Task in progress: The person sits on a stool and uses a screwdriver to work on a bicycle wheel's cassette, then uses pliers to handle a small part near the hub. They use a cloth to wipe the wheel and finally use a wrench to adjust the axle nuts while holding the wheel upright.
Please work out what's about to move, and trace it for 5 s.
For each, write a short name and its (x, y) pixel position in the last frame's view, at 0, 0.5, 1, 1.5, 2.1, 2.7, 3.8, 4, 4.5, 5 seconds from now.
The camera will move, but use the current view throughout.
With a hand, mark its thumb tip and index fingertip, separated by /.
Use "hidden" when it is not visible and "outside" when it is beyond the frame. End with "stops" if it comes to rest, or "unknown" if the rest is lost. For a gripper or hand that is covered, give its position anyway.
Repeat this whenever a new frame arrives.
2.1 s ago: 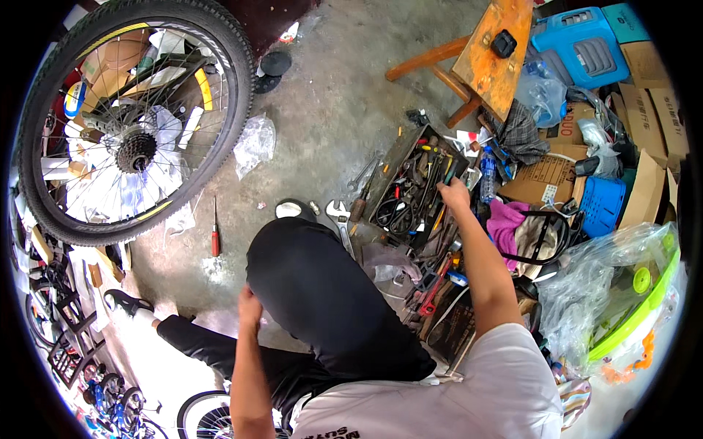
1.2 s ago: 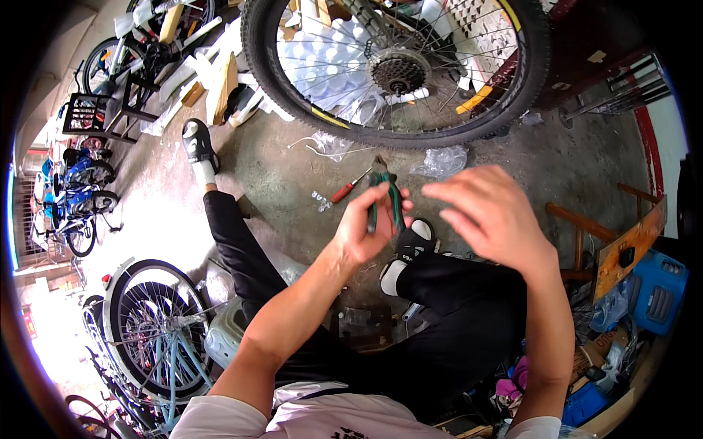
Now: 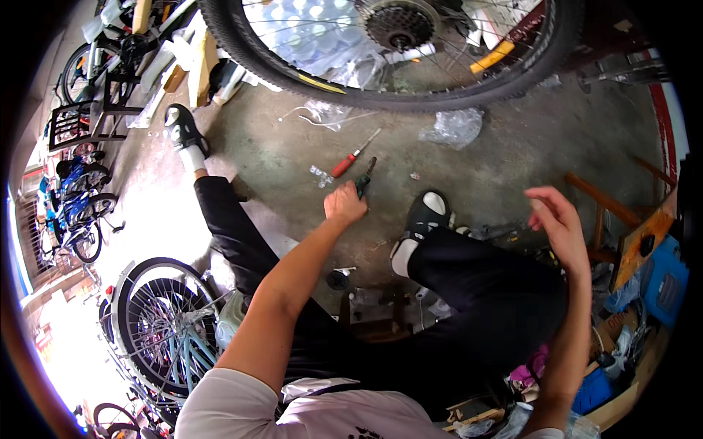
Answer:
green-handled pliers: (364, 181) (311, 203) (353, 166) (349, 175) (344, 180) (332, 181) (389, 110) (397, 108) stops
red-handled screwdriver: (354, 156) (365, 159) (424, 115) (411, 106) (394, 105) (390, 101) (402, 73) (405, 76) (398, 92) (447, 155)
left hand: (359, 199)/(349, 194) (326, 222)/(319, 220) (363, 184)/(358, 181) (361, 192)/(354, 191) (356, 195)/(347, 193) (344, 197)/(337, 195) (399, 117)/(409, 121) (404, 111)/(419, 113) (412, 114)/(427, 113) (413, 115)/(427, 118)
right hand: (529, 201)/(521, 193) (344, 177)/(353, 168) (422, 143)/(433, 132) (409, 130)/(419, 121) (379, 134)/(400, 119) (375, 124)/(390, 111) (411, 118)/(388, 120) (411, 117)/(392, 116) (396, 124)/(388, 119) (431, 166)/(440, 163)

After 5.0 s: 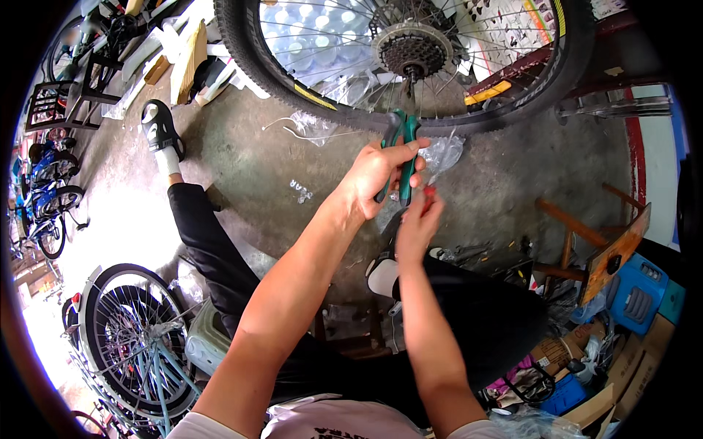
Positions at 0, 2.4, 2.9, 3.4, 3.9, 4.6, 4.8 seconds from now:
green-handled pliers: (403, 134) (352, 182) (339, 194) (363, 194) (359, 199) (308, 210) (308, 235)
red-handled screwdriver: (433, 181) hidden (479, 208) (466, 231) (447, 200) (467, 137) (479, 120)
clear plastic bag: (443, 154) (443, 154) (443, 154) (443, 154) (443, 154) (404, 186) (405, 177)
small dark curved clip: hidden (374, 150) (362, 158) (388, 156) (384, 161) (315, 155) (332, 172)
left hand: (416, 144)/(425, 147) (352, 201)/(338, 188) (342, 215)/(328, 203) (366, 217)/(353, 206) (361, 217)/(347, 206) (319, 233)/(313, 220) (314, 259)/(303, 237)
right hand: (419, 191)/(426, 188) outside (475, 214)/(477, 223) (455, 234)/(457, 246) (442, 203)/(453, 202) (452, 151)/(434, 154) (468, 135)/(444, 143)

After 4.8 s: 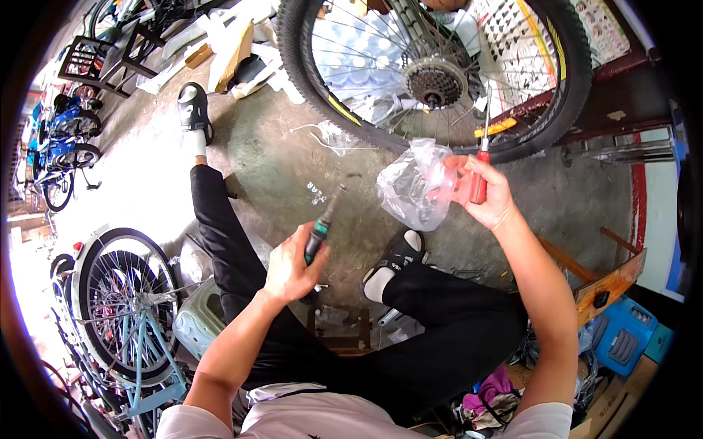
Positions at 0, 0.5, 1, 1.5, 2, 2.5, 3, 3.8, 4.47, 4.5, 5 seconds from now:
green-handled pliers: (322, 227) (265, 201) (299, 191) (291, 179) (301, 177) (292, 176) (303, 191) (306, 181) (310, 180) (311, 179) (308, 171)
red-handled screwdriver: (484, 148) (450, 151) (439, 151) (433, 149) (427, 151) (424, 153) (423, 161) (398, 192) (376, 206) (377, 206) (364, 213)
clear plastic bag: (416, 185) (376, 175) (353, 176) (347, 175) (341, 178) (342, 180) (354, 173) (357, 166) (342, 158) (343, 158) (336, 151)
small dark curved clip: (353, 176) (334, 157) (370, 198) (354, 203) (353, 195) (354, 194) hidden hidden hidden hidden hidden
left hand: (324, 250)/(317, 229) (254, 223)/(249, 185) (246, 199)/(277, 153) (254, 177)/(283, 130) (267, 174)/(294, 127) (255, 173)/(277, 123) (336, 208)/(327, 197) (339, 189)/(334, 173) (342, 186)/(341, 172) (342, 185)/(341, 171) (334, 179)/(327, 167)
right hand: (473, 160)/(452, 165) (438, 163)/(411, 160) (425, 163)/(396, 162) (418, 161)/(389, 160) (410, 165)/(381, 162) (407, 166)/(377, 164) (408, 169)/(384, 164) (380, 205)/(385, 191) (375, 216)/(387, 210) (375, 216)/(387, 210) (364, 228)/(375, 220)

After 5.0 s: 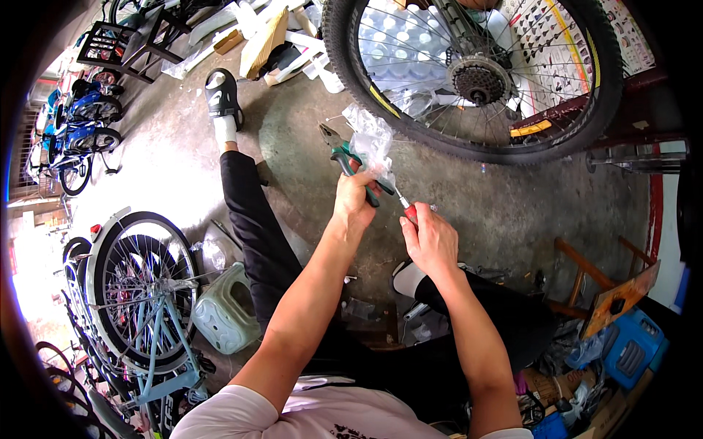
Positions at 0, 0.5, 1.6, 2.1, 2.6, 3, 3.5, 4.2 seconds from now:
green-handled pliers: (348, 160) (338, 148) (343, 169) (251, 29) (334, 159) (389, 207) stops
red-handled screwdriver: (405, 204) (409, 210) (417, 210) (403, 237) (429, 217) (515, 212) (478, 223) (478, 223)
clear plastic bag: (371, 143) (364, 135) (376, 154) (290, 14) hidden hidden hidden hidden
left hand: (375, 170)/(368, 156) (365, 163)/(354, 158) (365, 173)/(356, 169) (266, 26)/(269, 31) (342, 175)/(341, 178) (381, 216)/(374, 212) (350, 264)/(349, 257) (331, 276)/(333, 266)
right hand: (404, 220)/(415, 212) (408, 226)/(415, 214) (422, 226)/(429, 214) (409, 251)/(417, 244) (424, 228)/(433, 227) (516, 224)/(522, 220) (480, 261)/(497, 246) (411, 311)/(414, 309)

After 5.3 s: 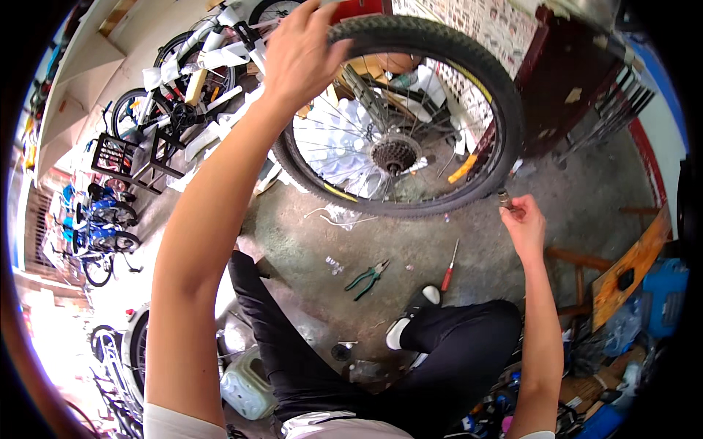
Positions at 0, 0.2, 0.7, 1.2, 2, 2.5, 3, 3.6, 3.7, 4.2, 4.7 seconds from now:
bicycle wheel with cassette and knobby tire: (395, 126) (384, 126) (383, 166) (362, 173) (364, 189) (359, 184) (351, 181) (349, 179) (346, 179) (335, 175) (331, 168)
small metal freewheel remover socket: (505, 200) (457, 187) (403, 231) (418, 233) (391, 233) (385, 219) (379, 214) (375, 209) (373, 210) (372, 200) (379, 202)
left hand: (349, 37)/(333, 1) (350, 38)/(329, 20) (343, 118)/(315, 80) (345, 123)/(316, 58) (379, 158)/(346, 93) (365, 134)/(327, 77) (348, 123)/(311, 71) (338, 117)/(303, 70) (336, 118)/(300, 70) (315, 104)/(274, 65) (308, 84)/(276, 51)
right hand: (503, 209)/(512, 204) (459, 199)/(468, 193) (406, 235)/(410, 237) (420, 239)/(424, 242) (393, 239)/(398, 241) (387, 225)/(392, 225) (379, 218)/(384, 221) (375, 213)/(380, 216) (375, 213)/(378, 216) (373, 201)/(380, 203) (513, 203)/(508, 196)

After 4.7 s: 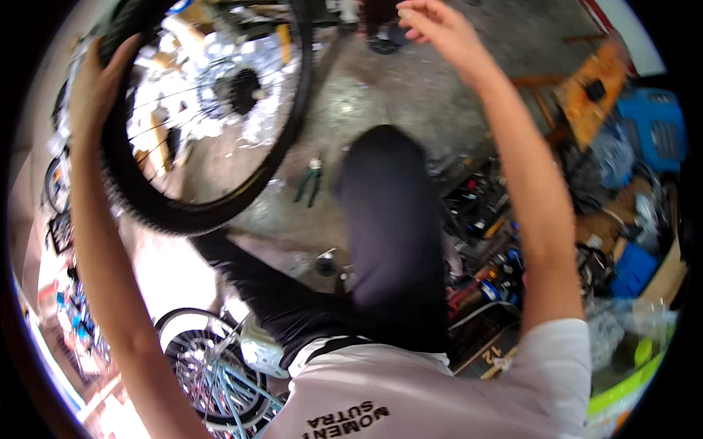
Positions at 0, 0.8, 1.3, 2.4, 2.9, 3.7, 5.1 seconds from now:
bicycle wheel with cassette and knobby tire: (211, 93) (209, 91) (205, 98) (223, 105) (237, 99) (215, 109) (218, 114)
silver adjustable wrench: hidden (408, 204) (417, 196) (417, 138) (386, 167) (385, 165) (377, 165)
small metal freewheel remover socket: (259, 94) (261, 100) (267, 117) (287, 120) (288, 115) (244, 130) (246, 131)
left hand: (131, 41)/(105, 39) (135, 64)/(103, 51) (162, 83)/(126, 36) (204, 51)/outside (255, 14)/outside (210, 11)/outside (207, 8)/outside
right hand: (401, 23)/(397, 22) (403, 213)/(417, 208) (413, 198)/(411, 207) (401, 88)/(395, 100) (358, 126)/(363, 141) (346, 125)/(352, 137) (334, 112)/(343, 127)

